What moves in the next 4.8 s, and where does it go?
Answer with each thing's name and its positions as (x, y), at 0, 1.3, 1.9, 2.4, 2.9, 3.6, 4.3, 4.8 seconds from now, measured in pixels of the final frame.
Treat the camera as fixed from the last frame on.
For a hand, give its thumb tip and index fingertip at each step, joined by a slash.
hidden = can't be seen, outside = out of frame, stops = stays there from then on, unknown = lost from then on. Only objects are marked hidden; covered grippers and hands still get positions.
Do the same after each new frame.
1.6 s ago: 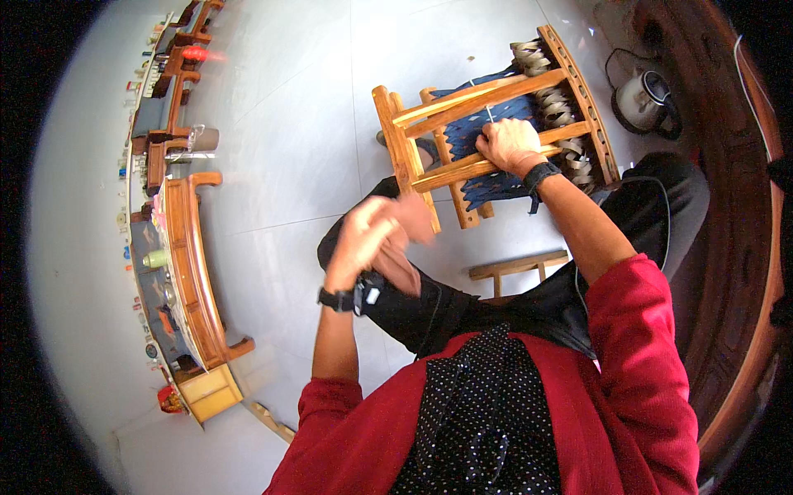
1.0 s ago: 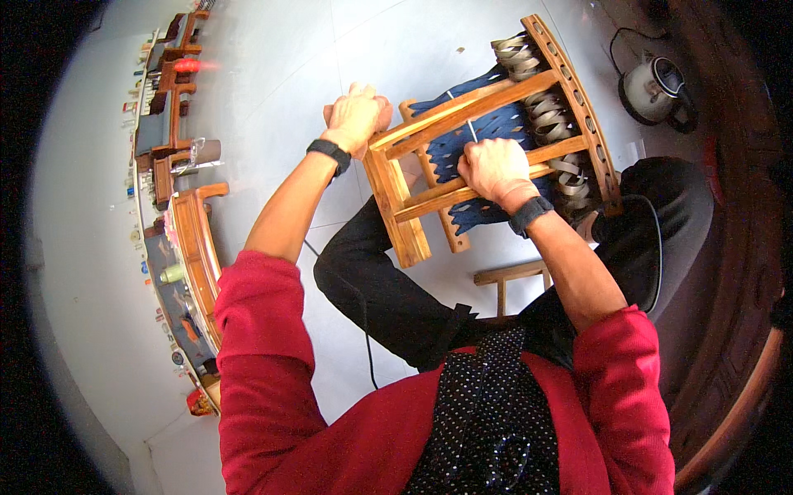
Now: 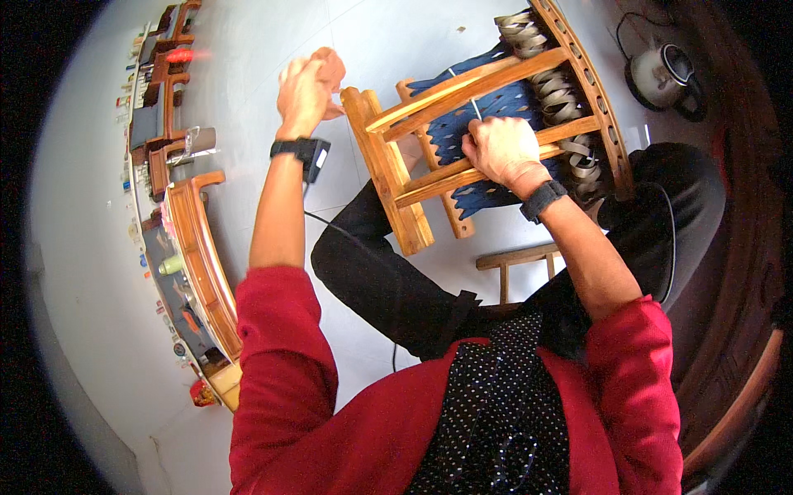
wooden folding stool with brown woven seat: (493, 118) (469, 129) (498, 113) (514, 105) (520, 105) (516, 106) (543, 99) (535, 104)
brown cloth: (330, 77) (412, 221) (435, 183) (455, 172) (437, 164) (454, 160) (455, 154) (414, 64)
left hand: (324, 86)/(329, 67) (401, 220)/(391, 203) (436, 205)/(426, 184) (454, 196)/(445, 175) (447, 190)/(437, 163) (453, 182)/(441, 158) (457, 169)/(441, 147) (404, 69)/(407, 70)
right hand: (467, 137)/(481, 142) (432, 187)/(435, 166) (459, 171)/(457, 152) (517, 138)/(500, 121) (507, 147)/(507, 140) (506, 208)/(497, 184) (488, 132)/(493, 125) (478, 131)/(490, 128)

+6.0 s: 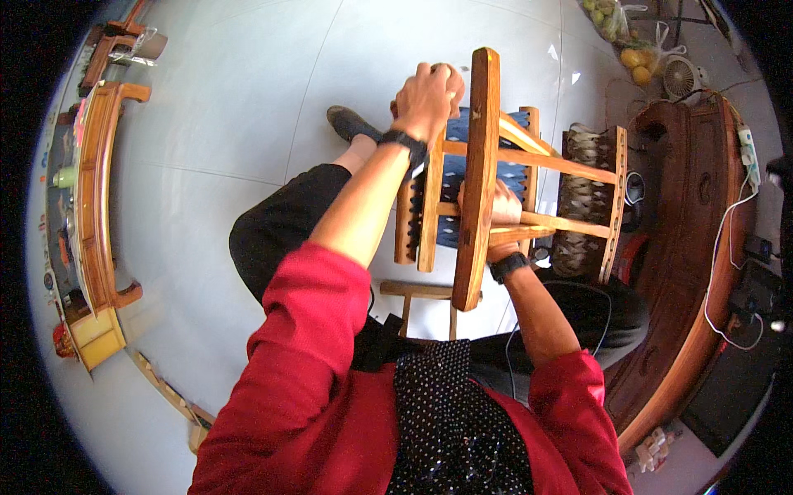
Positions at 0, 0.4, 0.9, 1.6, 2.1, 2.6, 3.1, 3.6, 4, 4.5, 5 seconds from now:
brown cloth: (451, 87) (444, 138) (429, 135) (426, 203) (448, 83) (438, 146) (428, 257) (405, 296) (449, 149) (436, 247) (443, 223)
left hand: (452, 86)/(449, 92) (443, 143)/(434, 138) (443, 162)/(434, 152) (436, 231)/(425, 220) (449, 110)/(443, 91) (434, 165)/(428, 161) (422, 278)/(421, 267) (400, 299)/(393, 279) (445, 166)/(441, 129) (423, 260)/(427, 246) (428, 235)/(431, 208)

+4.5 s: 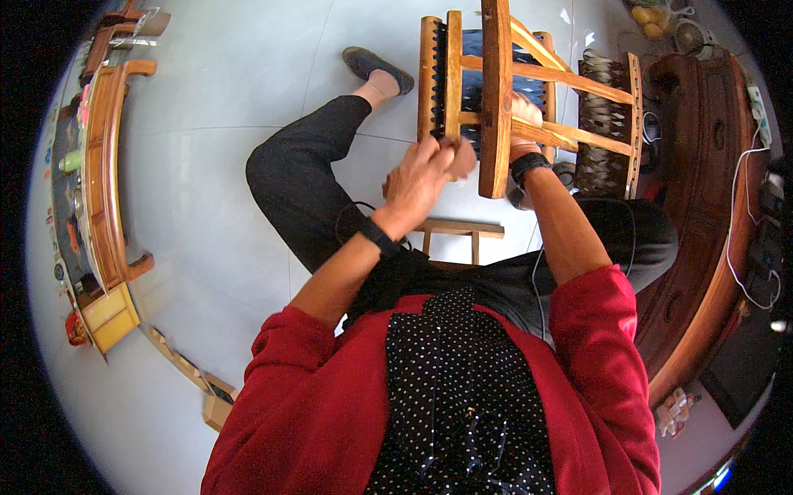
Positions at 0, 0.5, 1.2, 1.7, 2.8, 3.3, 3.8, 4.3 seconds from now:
brown cloth: (458, 158) (465, 132) (466, 33) (465, 21) (467, 20) (466, 35) (462, 103) (464, 54)
left hand: (444, 172)/(449, 156) (449, 145)/(452, 117) (455, 43)/(454, 31) (456, 28)/(450, 24) (456, 25)/(452, 27) (452, 42)/(453, 30) (442, 113)/(444, 100) (449, 59)/(447, 53)

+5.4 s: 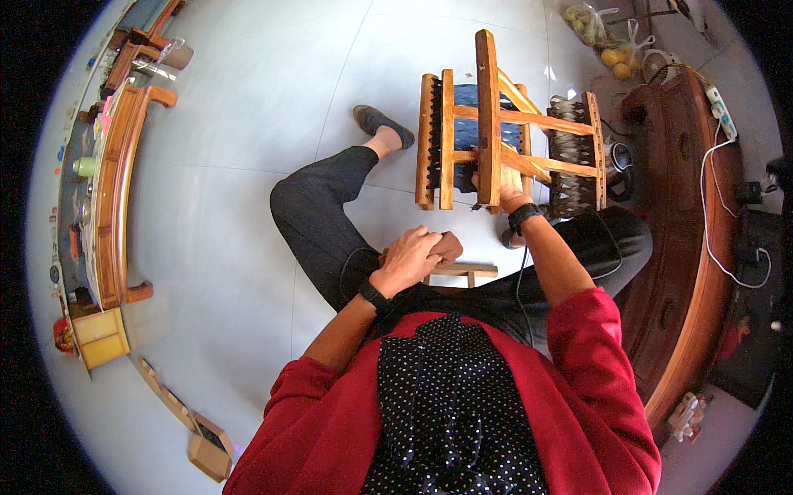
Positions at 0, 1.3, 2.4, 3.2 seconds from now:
wooden folding stool with brown woven seat: (524, 140) (620, 159) (512, 166) (506, 175)
brown cloth: (446, 247) (446, 196) (438, 223) (408, 229)
left hand: (435, 256)/(434, 245) (449, 200)/(442, 179) (435, 209)/(414, 209) (405, 213)/(400, 200)
right hand: (474, 172)/(479, 153) (640, 114)/(633, 94) (500, 118)/(491, 105) (571, 150)/(566, 153)

